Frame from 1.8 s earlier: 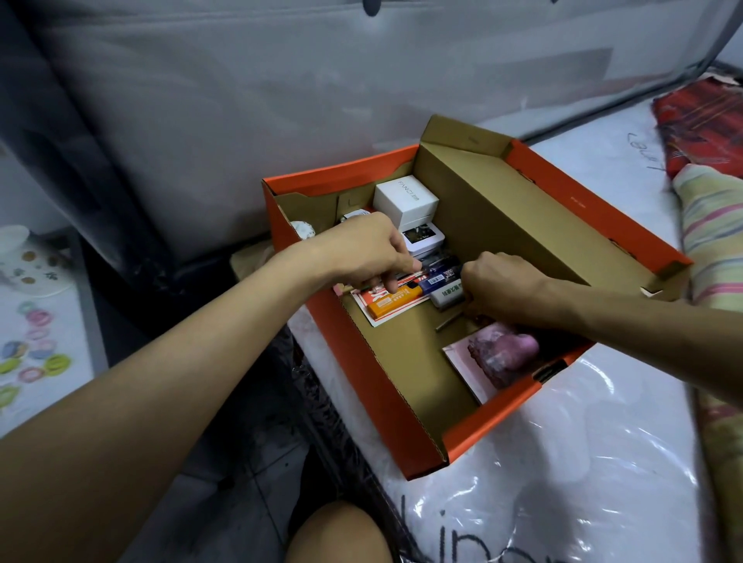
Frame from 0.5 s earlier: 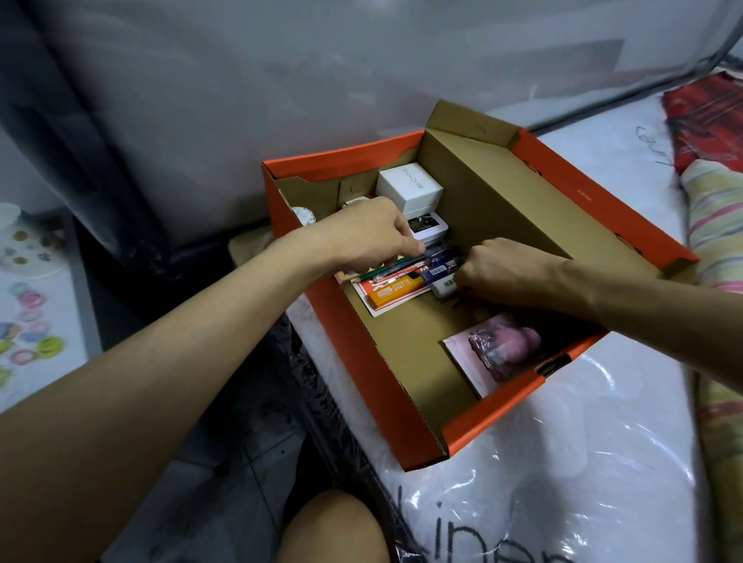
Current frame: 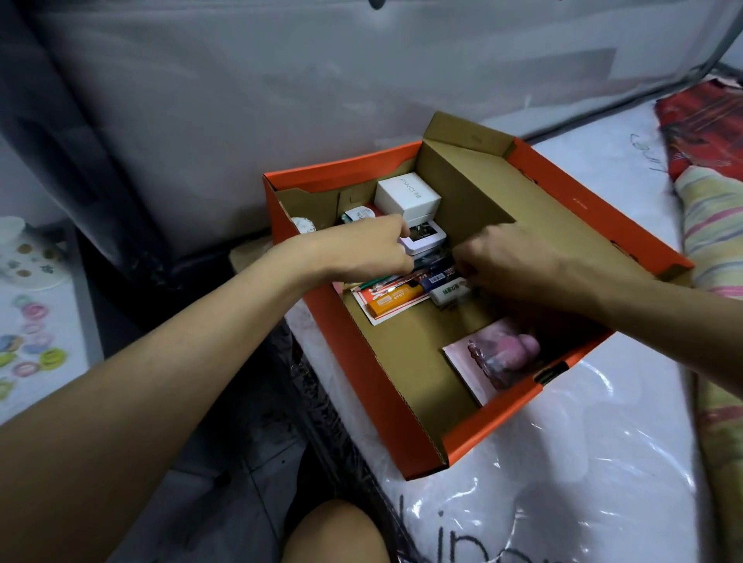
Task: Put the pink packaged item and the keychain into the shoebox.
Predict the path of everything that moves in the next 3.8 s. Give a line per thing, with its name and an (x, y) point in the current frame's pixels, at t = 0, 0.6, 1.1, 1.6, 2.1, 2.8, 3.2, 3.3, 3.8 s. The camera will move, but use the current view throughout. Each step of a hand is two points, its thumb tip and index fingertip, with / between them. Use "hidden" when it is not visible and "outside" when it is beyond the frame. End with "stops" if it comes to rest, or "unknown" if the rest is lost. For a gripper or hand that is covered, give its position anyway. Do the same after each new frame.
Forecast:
left hand: (402, 262)/(409, 237) (416, 271)/(413, 225) (425, 260)/(416, 248) (427, 260)/(418, 253) (427, 260)/(419, 255) (181, 259)/(179, 257) outside outside outside
right hand: (455, 265)/(459, 263) (422, 245)/(429, 249) (457, 311)/(455, 295) (461, 322)/(472, 300) (455, 315)/(470, 298) (239, 293)/(249, 303) outside outside outside

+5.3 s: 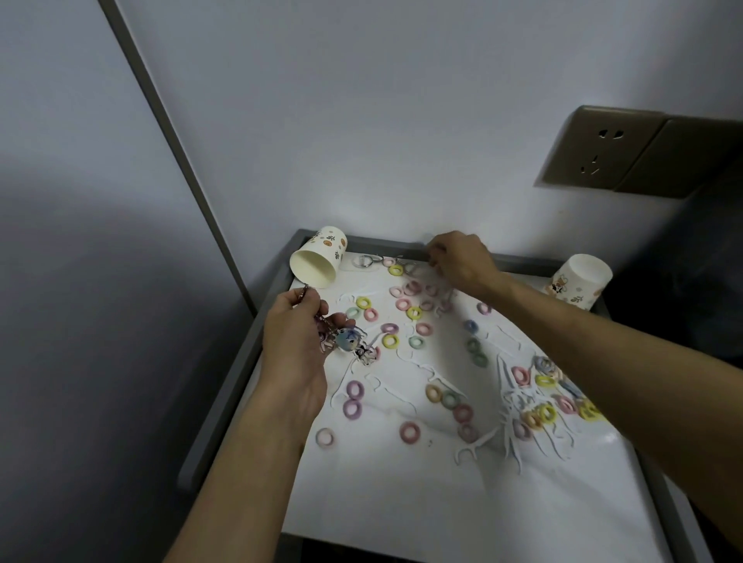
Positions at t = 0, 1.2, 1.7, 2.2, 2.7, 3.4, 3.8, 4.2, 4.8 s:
blue and pink cartoon keychain bunch: (347, 340) (377, 372) (384, 391) (355, 380) (330, 370) (341, 369) (323, 370) (308, 370) (301, 371)
clear round keychains: hidden hidden hidden hidden (409, 272) (355, 294) (334, 301) (315, 301) (308, 302)
left hand: (314, 290)/(320, 288) (380, 303)/(384, 300) (414, 310)/(415, 317) (352, 293)/(358, 310) (326, 292)/(331, 302) (339, 302)/(346, 290) (326, 291)/(327, 295) (304, 294)/(306, 298) (298, 295)/(300, 298)
right hand: (442, 249)/(431, 259) (443, 311)/(438, 289) (429, 278)/(430, 298) (408, 250)/(416, 267) (414, 274)/(425, 262) (363, 277)/(361, 280) (332, 291)/(332, 287) (370, 260)/(373, 266) (359, 268)/(371, 253)

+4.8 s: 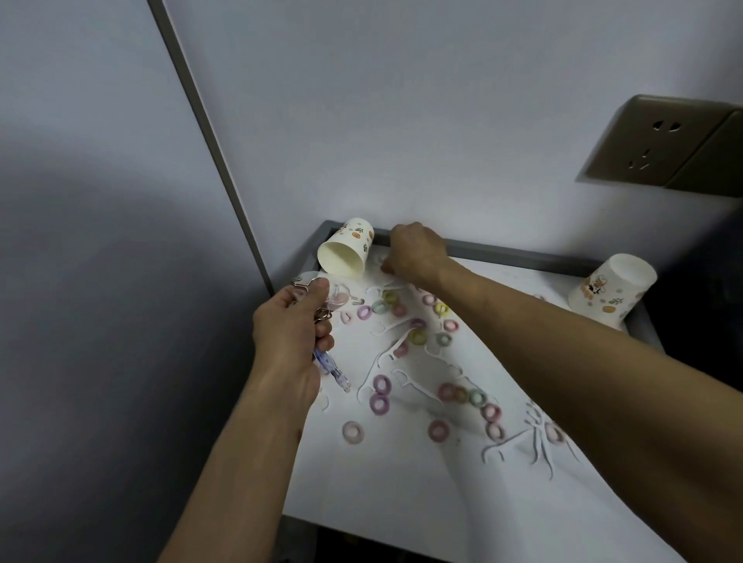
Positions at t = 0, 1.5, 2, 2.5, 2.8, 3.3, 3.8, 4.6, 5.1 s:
blue and pink cartoon keychain bunch: (327, 363) hidden hidden outside outside outside hidden hidden hidden
clear round keychains: (336, 294) outside outside outside outside outside outside stops

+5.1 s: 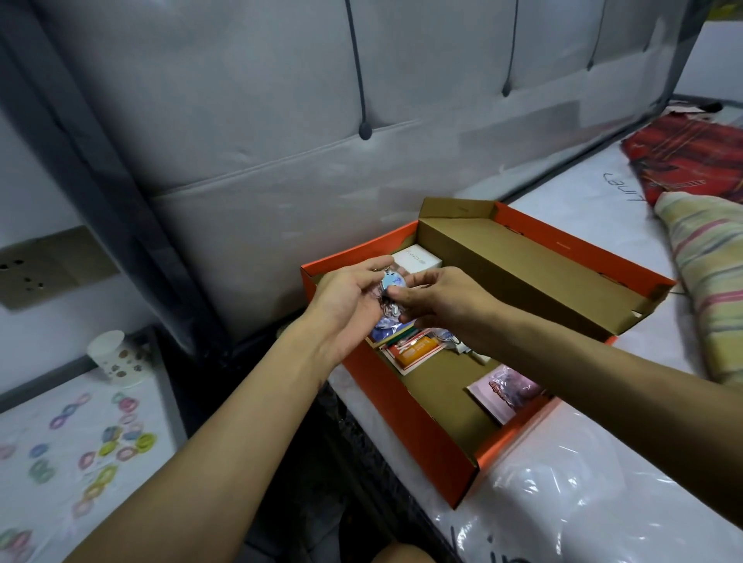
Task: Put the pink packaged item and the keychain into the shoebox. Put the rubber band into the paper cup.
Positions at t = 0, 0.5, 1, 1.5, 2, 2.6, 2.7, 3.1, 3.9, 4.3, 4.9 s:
blue and pink cartoon keychain bunch: (391, 297) (390, 317) (386, 331) (380, 335) (372, 333) hidden hidden hidden hidden hidden hidden
patterned paper cup: (117, 358) (117, 358) (117, 358) (117, 358) (117, 358) (101, 362) (111, 360) (53, 376) outside outside outside
white floss pick: hidden hidden hidden hidden hidden outside outside outside outside (67, 548) (81, 539)
left hand: (380, 277)/(397, 264) (384, 302)/(392, 295) (367, 341)/(373, 334) (359, 339)/(364, 328) (258, 299)/(265, 303) outside outside outside outside outside outside
right hand: (388, 293)/(391, 295) (383, 328)/(395, 330) (375, 368)/(396, 358) (394, 348)/(403, 347) (322, 298)/(321, 303) (77, 373)/(83, 337) (81, 369)/(89, 336) (17, 370)/(43, 348) (18, 536)/(65, 516) (56, 512)/(61, 480) (65, 531)/(82, 512)

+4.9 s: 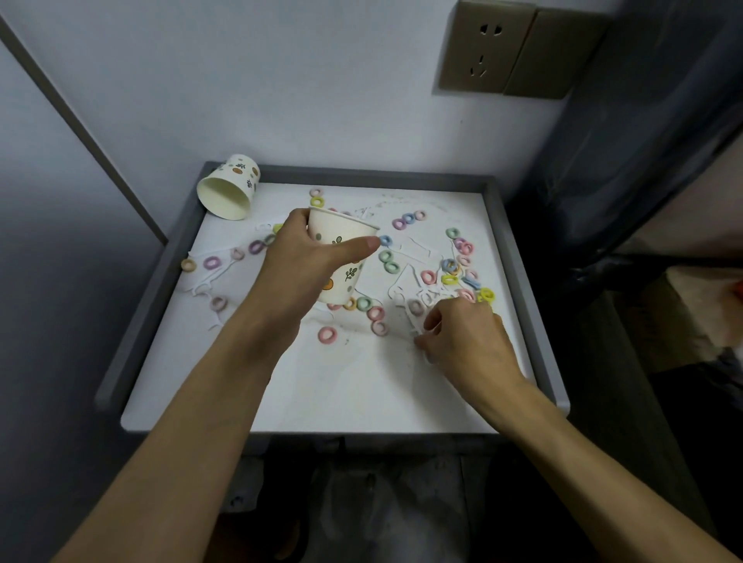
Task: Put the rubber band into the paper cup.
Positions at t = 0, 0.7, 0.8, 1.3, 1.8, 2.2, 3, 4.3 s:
patterned paper cup: (341, 255) (338, 259) (338, 259) (339, 259) (337, 263) (365, 269) (366, 258) (364, 253)
white floss pick: (425, 351) hidden hidden hidden hidden (380, 245) hidden hidden
left hand: (379, 241)/(343, 225) (372, 245)/(340, 228) (373, 245)/(341, 228) (373, 245)/(341, 227) (370, 252)/(337, 232) (391, 302)/(368, 244) (396, 284)/(362, 231) (397, 278)/(359, 219)
right hand: (418, 335)/(430, 328) (439, 313)/(433, 304) (423, 307)/(421, 310) (412, 306)/(403, 296) (422, 305)/(414, 284) (399, 244)/(385, 237) (436, 315)/(432, 300) (458, 262)/(456, 264)

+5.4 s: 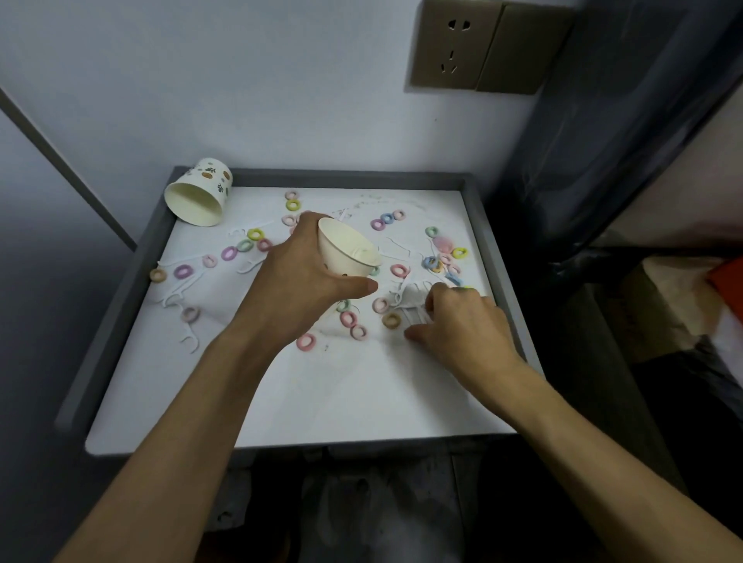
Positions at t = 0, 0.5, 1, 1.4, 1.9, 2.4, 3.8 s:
patterned paper cup: (346, 254) (345, 256) (348, 262) (356, 271) (372, 282) (350, 259) (348, 266)
bunch of white floss picks: (414, 300) (414, 303) (418, 308) (429, 282) (385, 285) (359, 261) (355, 269)
left hand: (377, 279)/(338, 223) (376, 282)/(339, 225) (379, 289)/(341, 237) (382, 303)/(351, 243) (390, 327)/(382, 260) (377, 296)/(348, 231) (372, 302)/(347, 244)
right hand: (406, 325)/(429, 305) (417, 321)/(435, 311) (440, 312)/(436, 307) (462, 294)/(458, 294) (391, 287)/(370, 281) (416, 309)/(401, 270) (375, 253)/(368, 256)

